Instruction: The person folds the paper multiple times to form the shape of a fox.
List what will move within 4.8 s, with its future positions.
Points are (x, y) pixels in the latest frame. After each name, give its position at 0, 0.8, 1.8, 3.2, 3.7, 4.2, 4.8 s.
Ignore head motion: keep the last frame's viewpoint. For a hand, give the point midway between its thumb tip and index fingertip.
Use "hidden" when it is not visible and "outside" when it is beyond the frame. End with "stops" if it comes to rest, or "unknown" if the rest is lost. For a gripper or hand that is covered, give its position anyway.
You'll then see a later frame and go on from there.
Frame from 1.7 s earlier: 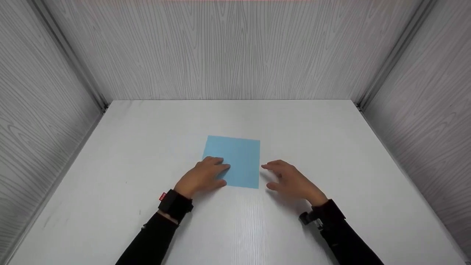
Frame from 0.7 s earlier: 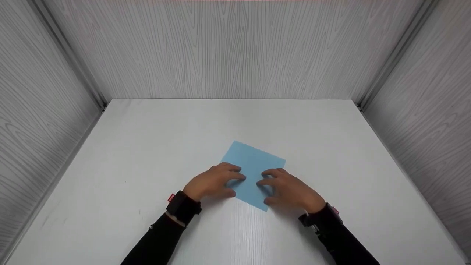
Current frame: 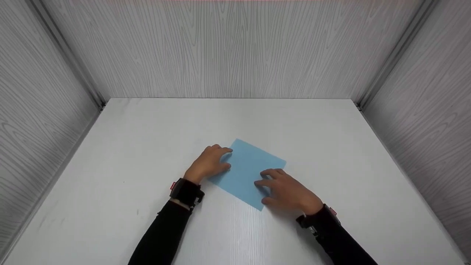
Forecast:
left hand: (228, 155) (228, 155) (225, 144) (223, 157) (221, 159) (227, 165) (234, 176)
right hand: (257, 188) (256, 188) (257, 184) (258, 165) (251, 174) (248, 176) (247, 185)

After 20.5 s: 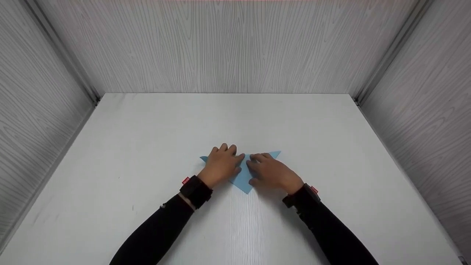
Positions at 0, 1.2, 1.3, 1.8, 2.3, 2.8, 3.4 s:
left hand: (239, 157) (220, 159) (218, 159) (210, 159) (202, 159) (194, 159) (190, 158)

